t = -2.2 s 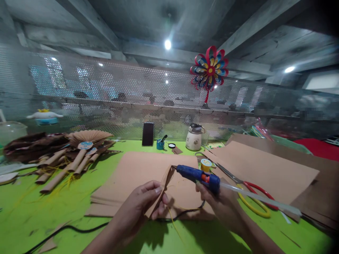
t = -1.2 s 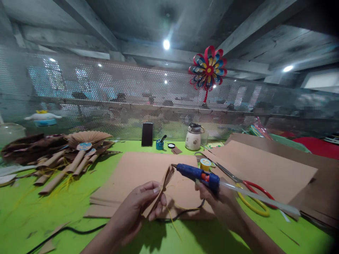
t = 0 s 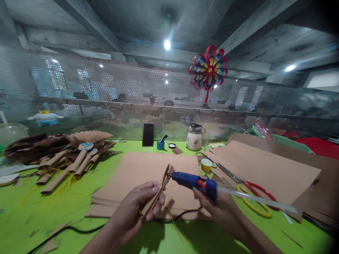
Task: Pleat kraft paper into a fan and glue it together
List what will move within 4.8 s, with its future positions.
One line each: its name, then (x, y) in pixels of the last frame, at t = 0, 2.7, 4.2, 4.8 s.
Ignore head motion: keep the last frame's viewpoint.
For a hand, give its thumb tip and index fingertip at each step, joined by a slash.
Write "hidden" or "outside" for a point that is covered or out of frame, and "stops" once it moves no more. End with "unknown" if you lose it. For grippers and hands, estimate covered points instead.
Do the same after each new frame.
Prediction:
blue hot glue gun: (195, 183) (193, 189) (199, 181) (205, 170)
right hand: (197, 190)/(198, 198) (195, 196)/(195, 201) (200, 187)/(201, 194) (204, 177)/(206, 185)

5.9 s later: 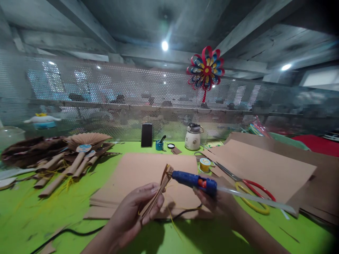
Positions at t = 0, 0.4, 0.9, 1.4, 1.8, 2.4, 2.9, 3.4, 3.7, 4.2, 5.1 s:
blue hot glue gun: (195, 181) (202, 167) (182, 169) (166, 161) (167, 165) stops
pleated kraft paper tied with yellow thread: (159, 190) (154, 186) (148, 180) (144, 178) (157, 184) (167, 193) (170, 195) (168, 199) (167, 199) (168, 196) (168, 196)
right hand: (197, 189)/(199, 193) (200, 173)/(202, 179) (189, 175)/(184, 169) (172, 167)/(169, 160) (171, 171)/(169, 172) (164, 186)/(167, 184) (169, 183)/(172, 190) (169, 184)/(173, 193) (166, 187)/(167, 193) (167, 189)/(166, 191) (170, 185)/(174, 195)

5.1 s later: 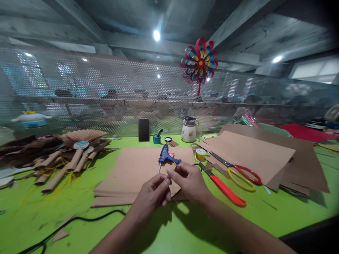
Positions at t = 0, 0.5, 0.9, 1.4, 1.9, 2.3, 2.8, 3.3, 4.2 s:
pleated kraft paper tied with yellow thread: (168, 181) (169, 181) (169, 182) (168, 182) (167, 187) (169, 185) stops
left hand: (170, 179)/(172, 186) (172, 179)/(172, 187) (171, 180)/(173, 187) (171, 180)/(171, 188) (168, 179)/(172, 189) (174, 182)/(173, 188) (175, 183)/(178, 190) (175, 185)/(177, 193) (174, 181)/(175, 192)
right hand: (169, 172)/(174, 180) (171, 172)/(172, 178) (173, 169)/(175, 179) (169, 174)/(172, 179) (173, 167)/(176, 180) (175, 164)/(177, 180) (177, 162)/(179, 178) (177, 163)/(181, 177) (175, 163)/(178, 179)

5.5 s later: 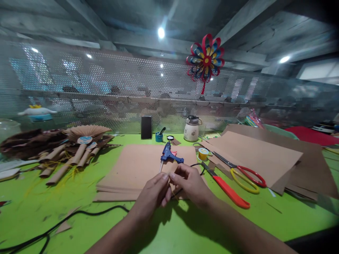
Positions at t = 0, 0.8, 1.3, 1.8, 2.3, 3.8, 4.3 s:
pleated kraft paper tied with yellow thread: (169, 181) (173, 177) (175, 176) (175, 176) (175, 179) (171, 194) (173, 186)
left hand: (170, 174)/(172, 188) (173, 178)/(178, 183) (176, 182)/(178, 186) (176, 181)/(180, 181) (177, 180)/(180, 180) (170, 176)/(180, 191) (178, 189)/(176, 199)
right hand: (170, 174)/(172, 178) (177, 182)/(175, 180) (175, 178)/(176, 178) (184, 174)/(181, 166) (188, 172)/(179, 163) (181, 184)/(180, 177) (177, 191)/(176, 178)

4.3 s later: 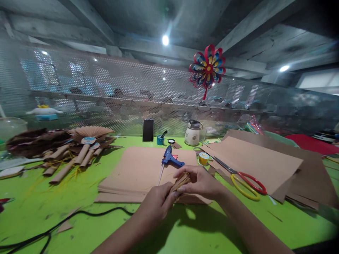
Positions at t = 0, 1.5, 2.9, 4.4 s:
left hand: (179, 192)/(177, 202) (180, 190)/(179, 201) (181, 196)/(180, 205) (176, 190)/(179, 187)
right hand: (179, 194)/(177, 181) (178, 188)/(180, 183) (180, 199)/(179, 192) (185, 179)/(184, 178)

